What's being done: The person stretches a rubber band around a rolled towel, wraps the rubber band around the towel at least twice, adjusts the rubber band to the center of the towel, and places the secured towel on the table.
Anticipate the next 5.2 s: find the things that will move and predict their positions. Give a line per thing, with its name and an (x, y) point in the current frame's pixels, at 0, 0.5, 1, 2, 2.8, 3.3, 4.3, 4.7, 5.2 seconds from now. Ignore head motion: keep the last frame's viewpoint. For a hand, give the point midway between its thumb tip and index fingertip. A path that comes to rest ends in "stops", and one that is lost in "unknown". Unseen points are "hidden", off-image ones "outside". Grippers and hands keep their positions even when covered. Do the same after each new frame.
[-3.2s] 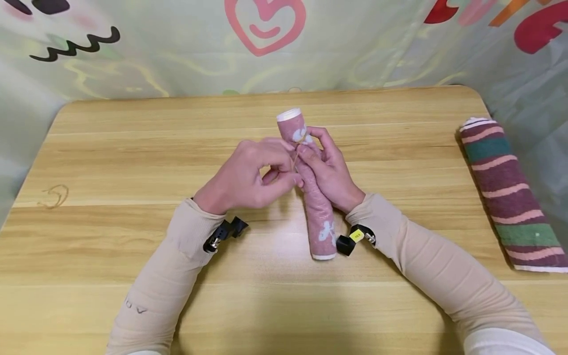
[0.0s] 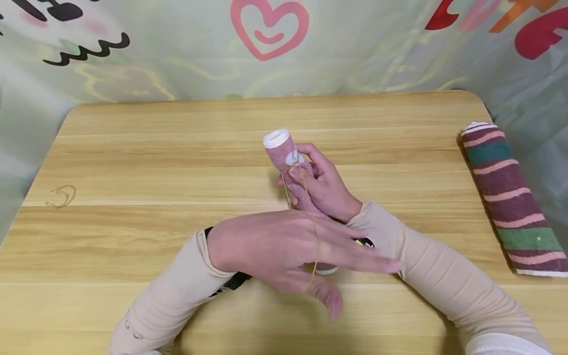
rolled pink floral towel: (303, 197) (308, 194) (314, 191) (314, 190) (314, 191) (322, 192) (325, 198) (324, 196) (322, 191)
yellow rubber band: (306, 222) (289, 196) (285, 185) (283, 160) (278, 155) (281, 157) (273, 171) (280, 172) (280, 159)
left hand: (375, 296) (370, 206) (329, 149) (300, 130) (298, 148) (295, 149) (289, 168) (291, 164) (284, 145)

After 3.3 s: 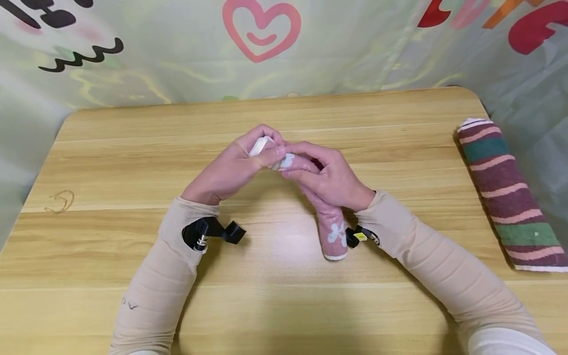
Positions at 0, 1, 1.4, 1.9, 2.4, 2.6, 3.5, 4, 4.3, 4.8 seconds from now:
yellow rubber band: (275, 158) (268, 172) (274, 173) (275, 160) (278, 156) (279, 155) (288, 146) (292, 152) (293, 150) (290, 154)
left hand: (289, 150) (283, 169) (285, 165) (278, 146) (277, 147) (279, 145) (286, 128) (290, 133) stops
right hand: (287, 163) (285, 187) (283, 181) (285, 168) (286, 159) (287, 159) (296, 149) (302, 160) (300, 157) (297, 158)

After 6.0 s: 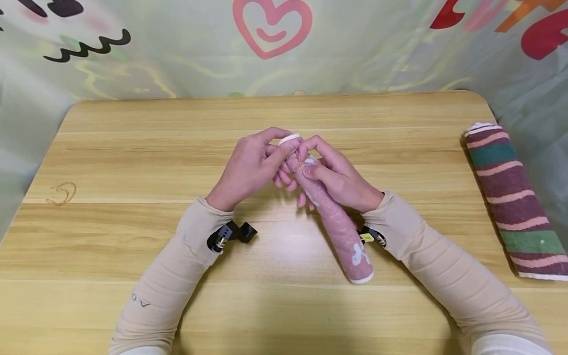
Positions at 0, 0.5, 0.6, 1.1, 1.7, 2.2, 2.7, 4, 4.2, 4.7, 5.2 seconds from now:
rolled pink floral towel: (326, 204) (329, 210) (329, 210) (328, 204) (311, 206) (308, 209) (308, 212) (305, 209) (307, 212) (305, 212) (298, 202)
yellow rubber band: (301, 164) (302, 169) (302, 169) (305, 164) (295, 162) (289, 167) (290, 165) (286, 161) (289, 164) (289, 165) (285, 168)
left hand: (301, 139) (304, 146) (304, 145) (298, 139) (293, 145) (296, 143) (297, 142) (293, 137) (298, 138) (297, 136) (286, 126)
right hand: (306, 164) (307, 168) (309, 168) (315, 160) (297, 161) (301, 164) (302, 168) (300, 167) (304, 171) (305, 175) (300, 184)

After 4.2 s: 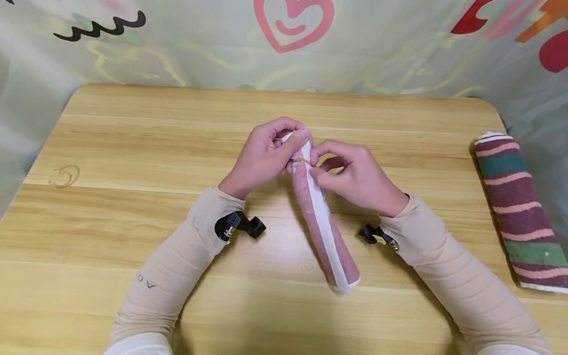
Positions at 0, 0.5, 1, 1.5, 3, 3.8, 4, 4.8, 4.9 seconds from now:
rolled pink floral towel: (318, 210) (315, 210) (308, 200) (293, 184) (315, 180) (306, 187) (316, 191) (305, 189) hidden
yellow rubber band: (302, 161) (302, 162) (298, 165) (287, 174) (306, 156) (300, 159) (304, 165) (299, 164) hidden
left hand: (313, 136) (312, 133) (300, 123) (279, 109) (306, 126) (305, 128) (309, 131) (305, 123) unknown
right hand: (317, 169) (318, 174) (312, 182) (310, 192) (317, 165) (314, 157) (315, 152) (313, 161) unknown

